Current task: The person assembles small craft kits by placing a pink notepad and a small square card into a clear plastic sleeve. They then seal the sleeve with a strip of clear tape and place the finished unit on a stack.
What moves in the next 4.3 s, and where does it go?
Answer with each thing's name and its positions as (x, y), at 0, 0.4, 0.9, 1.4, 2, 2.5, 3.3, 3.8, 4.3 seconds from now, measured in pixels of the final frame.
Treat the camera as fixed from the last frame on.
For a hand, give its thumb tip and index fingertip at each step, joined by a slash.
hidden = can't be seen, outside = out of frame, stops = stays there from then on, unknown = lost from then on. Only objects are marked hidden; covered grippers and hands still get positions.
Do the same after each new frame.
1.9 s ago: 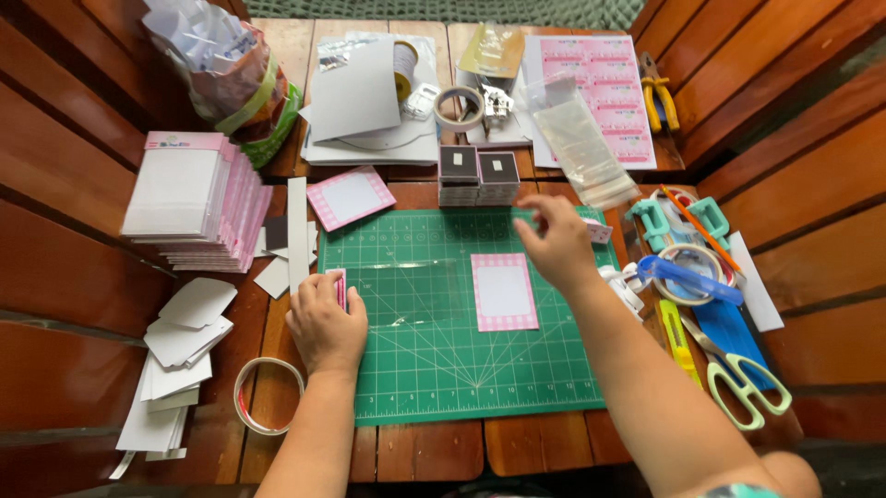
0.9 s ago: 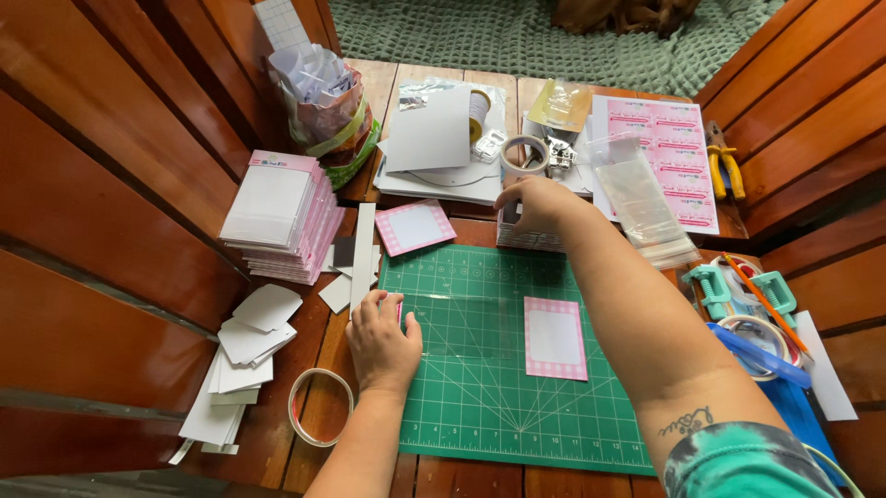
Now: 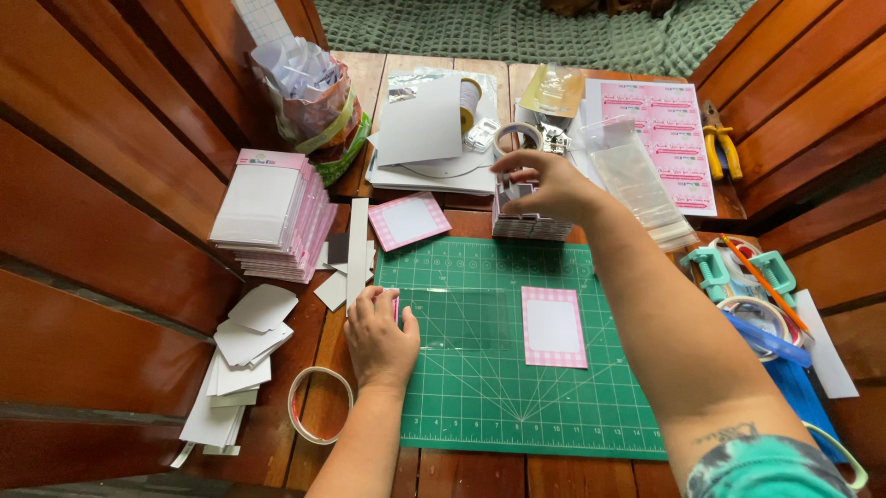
small square pink photo card with black magnetic back: (522, 185) (581, 251) (577, 308) (584, 328) (570, 335) (575, 339) (582, 345) (579, 342) (575, 343)
left hand: (405, 313)/(395, 297) (404, 314)/(395, 297) (525, 331)/(535, 329) (563, 337)/(573, 328) (574, 351)/(567, 331) (563, 340)/(565, 337) (581, 352)/(589, 345) (577, 349)/(588, 343) (568, 349)/(578, 349)
right hand: (506, 217)/(496, 176) (606, 252)/(586, 218) (582, 355)/(588, 273) (585, 372)/(604, 299) (564, 365)/(562, 322) (586, 377)/(587, 302) (605, 360)/(582, 307) (603, 353)/(578, 304) (595, 353)/(572, 306)

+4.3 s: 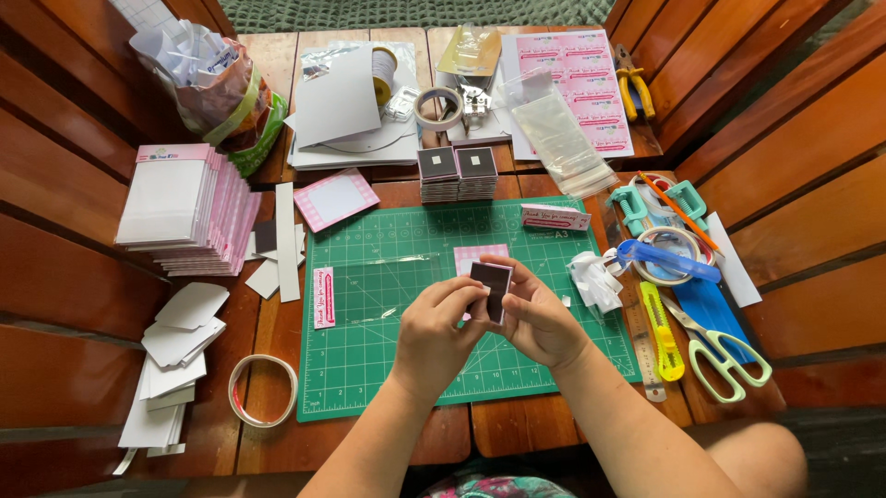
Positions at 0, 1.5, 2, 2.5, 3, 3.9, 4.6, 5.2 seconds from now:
small square pink photo card with black magnetic back: (489, 292) (656, 296) (551, 302) (521, 303) (510, 281) (484, 278) stops
left hand: (475, 296)/(482, 294) (593, 287)/(593, 280) (552, 320)/(567, 271) (530, 341)/(514, 269) (518, 315)/(498, 247) (463, 302)/(459, 283) (463, 303)/(460, 285) unknown
right hand: (505, 297)/(485, 257) (674, 308)/(675, 264) (551, 315)/(560, 264) (522, 337)/(524, 271) (507, 310)/(506, 252) (491, 300)/(479, 262) stops

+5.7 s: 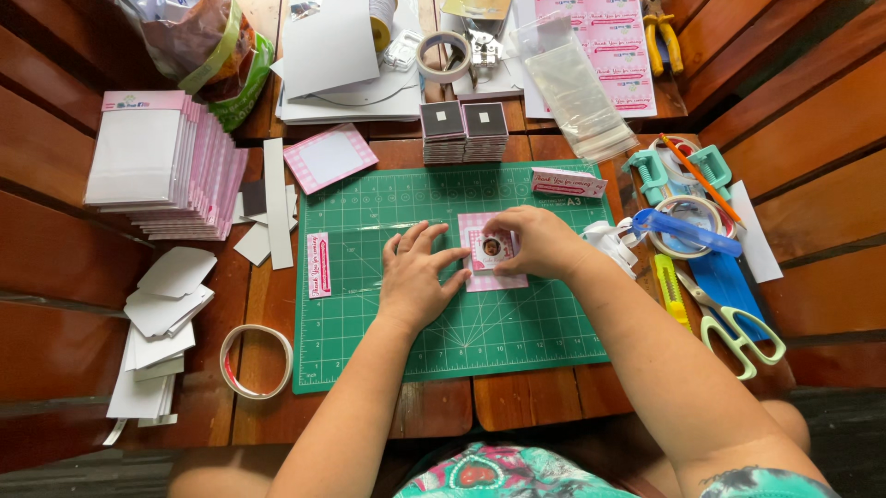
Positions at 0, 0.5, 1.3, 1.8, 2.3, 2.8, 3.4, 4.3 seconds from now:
right hand: (498, 276)/(489, 233) (498, 275)/(493, 244) (498, 275)/(493, 247) stops

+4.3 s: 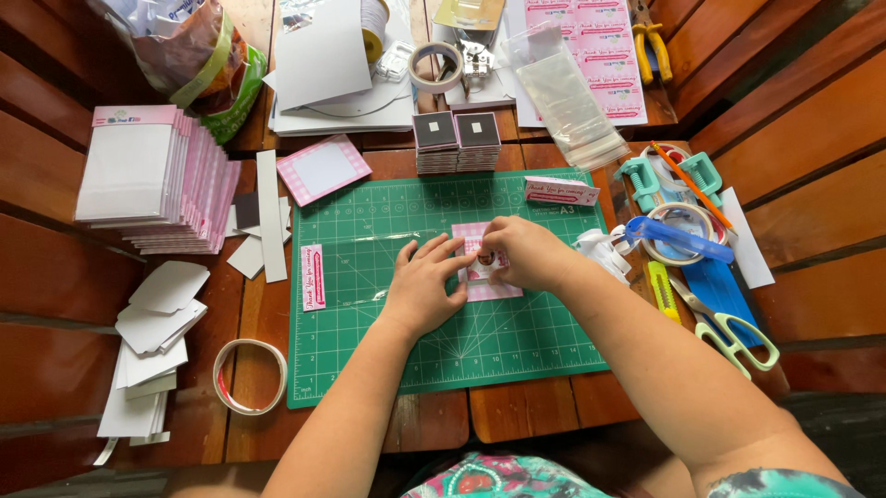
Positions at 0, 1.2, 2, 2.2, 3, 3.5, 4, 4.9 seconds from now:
left hand: (463, 289)/(473, 262) (464, 290)/(474, 264) (465, 290)/(465, 239) (463, 290)/(460, 233) (468, 289)/(479, 267) (485, 268)/(478, 263) (491, 281)/(484, 262) (491, 280)/(491, 259)
right hand: (493, 282)/(492, 260) (496, 279)/(493, 262) (496, 281)/(489, 257) (496, 282)/(491, 258) (494, 283)/(493, 268) (501, 280)/(489, 257) (511, 311)/(503, 289) (518, 306)/(514, 279)

